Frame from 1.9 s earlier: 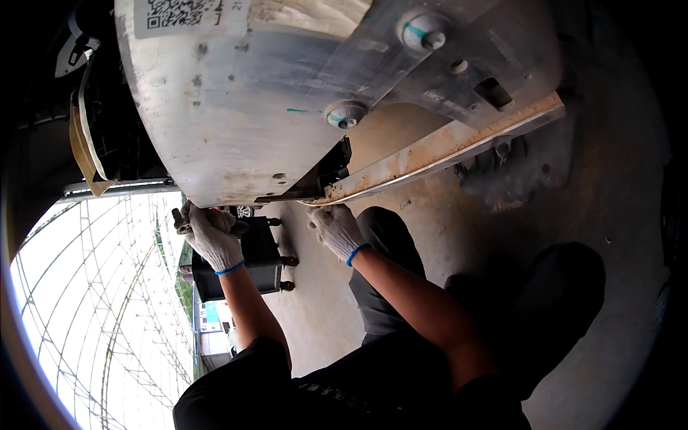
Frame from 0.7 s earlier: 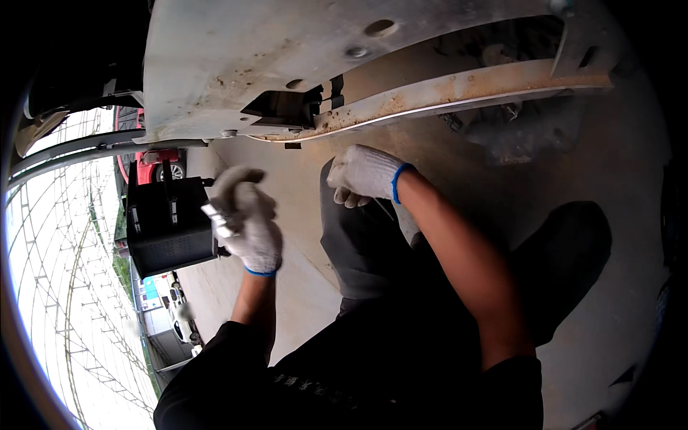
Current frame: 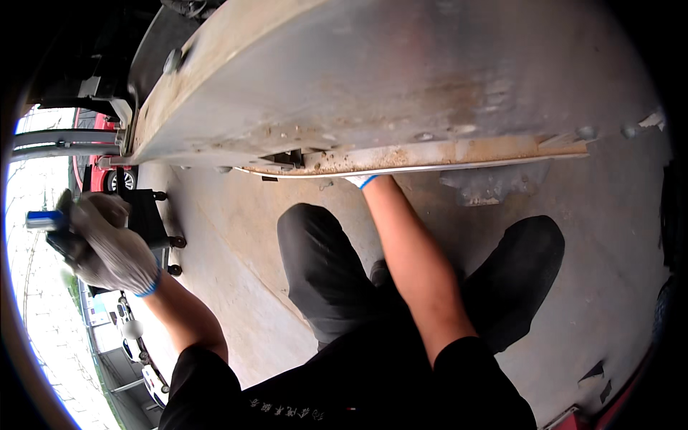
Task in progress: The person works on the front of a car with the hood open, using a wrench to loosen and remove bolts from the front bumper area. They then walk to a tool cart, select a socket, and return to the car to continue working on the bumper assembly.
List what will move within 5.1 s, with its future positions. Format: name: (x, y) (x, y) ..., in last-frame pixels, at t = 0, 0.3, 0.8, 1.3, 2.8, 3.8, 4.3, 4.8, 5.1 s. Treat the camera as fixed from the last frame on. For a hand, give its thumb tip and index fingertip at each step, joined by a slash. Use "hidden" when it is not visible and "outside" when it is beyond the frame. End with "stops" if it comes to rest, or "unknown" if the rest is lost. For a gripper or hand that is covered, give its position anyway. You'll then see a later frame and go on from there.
ratchet wrench with black handle: (71, 243) (68, 176) (115, 229) (89, 231) (73, 217) (157, 153) (149, 146) (176, 256) (167, 284)
blue-handled screwdriver: (45, 220) (48, 142) (85, 229) (60, 244) (40, 222) (149, 84) (146, 77) (173, 230) (164, 276)
chrome socket: hidden (56, 176) (95, 245) (72, 245) (55, 225) (155, 127) (149, 142) hidden hidden
left hand: (78, 200)/(89, 187) (76, 139)/(73, 136) (118, 146)/(121, 149) (90, 173)/(127, 180) (91, 157)/(115, 176) (158, 119)/(133, 92) (161, 130)/(134, 90) (174, 269)/(182, 263) (166, 282)/(172, 283)
right hand: (339, 121)/(330, 132) (338, 100)/(332, 110) (393, 185)/(385, 193) (407, 198)/(398, 207) (407, 204)/(395, 212) (393, 178)/(385, 183) (152, 381)/(175, 341) unknown

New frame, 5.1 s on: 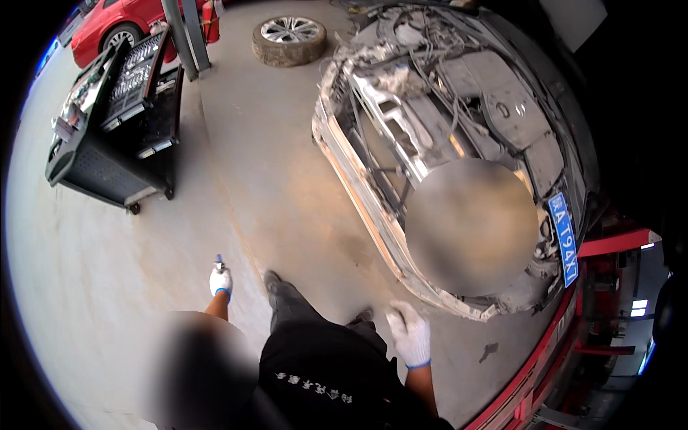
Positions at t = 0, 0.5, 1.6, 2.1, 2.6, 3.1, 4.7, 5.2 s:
ratchet wrench with black handle: (219, 269) (252, 189) (197, 102) (199, 113) (275, 50) (315, 41) (176, 200) (228, 242)
blue-handled screwdriver: (218, 260) (263, 174) (204, 96) (206, 110) (282, 50) (320, 39) hidden (217, 233)
left hand: (224, 269)/(224, 270) (265, 184)/(263, 183) (204, 103)/(203, 105) (202, 117)/(201, 117) (277, 53)/(274, 54) (310, 37)/(310, 40) (257, 93)/(257, 93) (320, 131)/(324, 123)
right hand: (392, 312)/(394, 304) (332, 137)/(334, 135) (311, 65)/(312, 70) (380, 56)/(379, 60) (380, 46)/(376, 50) (322, 34)/(326, 37) (182, 204)/(184, 205) (234, 243)/(236, 243)

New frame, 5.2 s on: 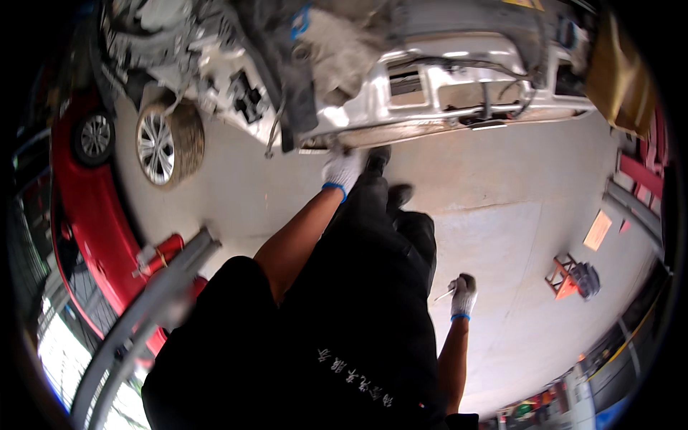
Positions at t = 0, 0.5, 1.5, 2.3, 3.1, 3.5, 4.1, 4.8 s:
ratchet wrench with black handle: (456, 286) (511, 258) (503, 245) hidden (440, 300) (459, 327) (536, 308) (552, 269)
blue-handled screwdriver: (445, 295) (508, 270) (499, 259) hidden hidden hidden hidden hidden
chrome socket: hidden hidden hidden hidden (448, 270) (461, 309) (536, 281) hidden
left hand: (354, 148)/(335, 133) (358, 133)/(343, 127) (379, 123)/(369, 114) (394, 181)/(397, 166) (450, 283)/(451, 274) (456, 316)/(459, 311) (529, 258)/(529, 260) (570, 243)/(566, 237)
right hand: (459, 281)/(458, 277) (510, 249)/(509, 245) (501, 239)/(499, 236) (466, 218)/(465, 212) (436, 295)/(440, 287) (449, 332)/(455, 326) (525, 315)/(526, 308) (557, 256)/(549, 252)

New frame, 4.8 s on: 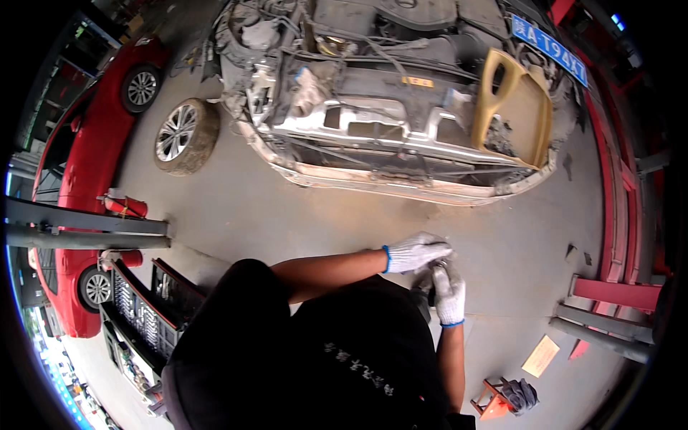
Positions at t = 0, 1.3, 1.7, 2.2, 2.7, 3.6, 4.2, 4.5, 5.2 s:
ratchet wrench with black handle: (435, 284) (524, 259) (525, 258) (526, 261) (502, 244) (407, 237) (453, 208) (454, 199) (425, 207)
blue-handled screwdriver: hidden (491, 148) (499, 139) (499, 168) hidden hidden hidden hidden hidden
chrome socket: hidden (527, 248) (529, 246) (530, 248) (504, 234) (399, 228) (442, 202) (439, 198) (418, 206)
yellow cut-open plastic jug of bolts: (514, 110) (518, 93) (519, 84) (526, 98) (522, 93) stops
left hand: (450, 250)/(451, 256) (494, 121)/(500, 130) (500, 112)/(504, 119) (502, 124)/(503, 140) (447, 230)/(441, 220) (394, 221)/(397, 238) (439, 201)/(441, 211) (440, 202)/(442, 202) (417, 210)/(419, 213)
right hand: (439, 267)/(432, 267) (524, 254)/(519, 259) (526, 253)/(521, 259) (527, 254)/(522, 259) (500, 246)/(498, 245) (408, 243)/(409, 226) (458, 216)/(454, 208) (462, 208)/(453, 197) (431, 210)/(422, 197)

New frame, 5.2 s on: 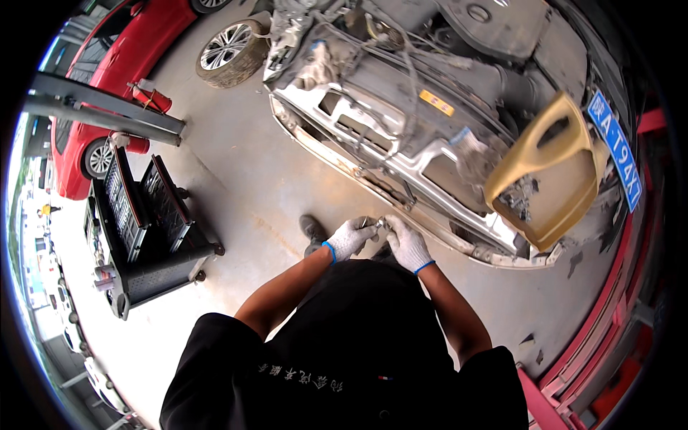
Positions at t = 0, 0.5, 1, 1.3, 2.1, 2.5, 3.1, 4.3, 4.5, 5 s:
ratchet wrench with black handle: (386, 228) (284, 198) (227, 188) (198, 162) (231, 91) (229, 96) (167, 157) (127, 188) (125, 189) (133, 171)
chrome socket: (378, 224) (259, 196) (206, 204) (185, 167) (220, 84) (229, 82) hidden hidden hidden (119, 228)
left hand: (374, 228)/(377, 230) (253, 202)/(260, 211) (205, 206)/(209, 207) (182, 168)/(187, 169) (219, 84)/(222, 89) (223, 84)/(228, 86) (164, 148)/(171, 149) (130, 178)/(130, 191) (137, 181)/(137, 193) (144, 162)/(146, 171)
right hand: (390, 234)/(388, 217) (275, 202)/(271, 189) (214, 190)/(211, 183) (190, 157)/(188, 154) (221, 85)/(225, 79) (217, 90)/(227, 87) (155, 151)/(159, 156) (121, 185)/(123, 184) (118, 199)/(119, 198) (123, 223)/(123, 222)

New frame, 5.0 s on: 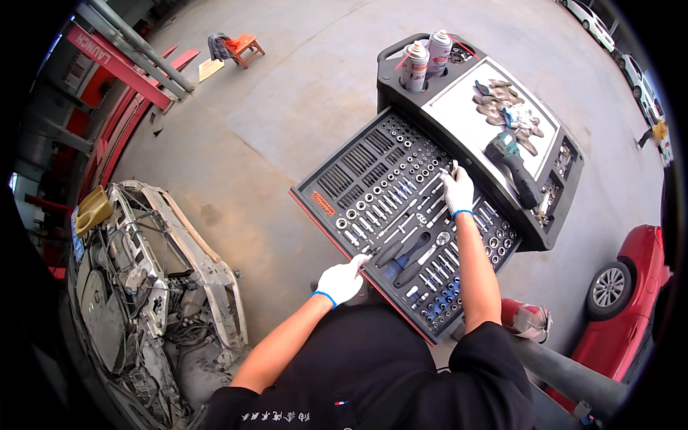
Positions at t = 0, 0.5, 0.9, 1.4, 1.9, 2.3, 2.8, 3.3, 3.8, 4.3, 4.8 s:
blue-handled screwdriver: (394, 268) (394, 268) (394, 268) (394, 268) (394, 268) (394, 268) (394, 268) (397, 253) (193, 247) (153, 230) (144, 216)
chrome socket: (454, 166) (439, 155) (431, 153) hidden hidden hidden hidden hidden hidden hidden hidden
left hand: (359, 276)/(365, 262) (360, 276)/(367, 261) (363, 275)/(369, 259) (323, 287)/(322, 274) (331, 293)/(332, 283) (331, 296)/(332, 286) (331, 295)/(333, 285) (310, 282)/(314, 279) (221, 234)/(236, 224) (189, 226)/(194, 224) (188, 264)/(191, 259)
right hand: (442, 176)/(448, 178) (444, 159)/(445, 159) (442, 157)/(443, 158) (437, 228)/(438, 208) (433, 234)/(440, 217) (430, 235)/(438, 218) (433, 233)/(437, 216) (415, 217)/(422, 200) (242, 243)/(239, 229) (202, 211)/(205, 208) (182, 198)/(185, 196)

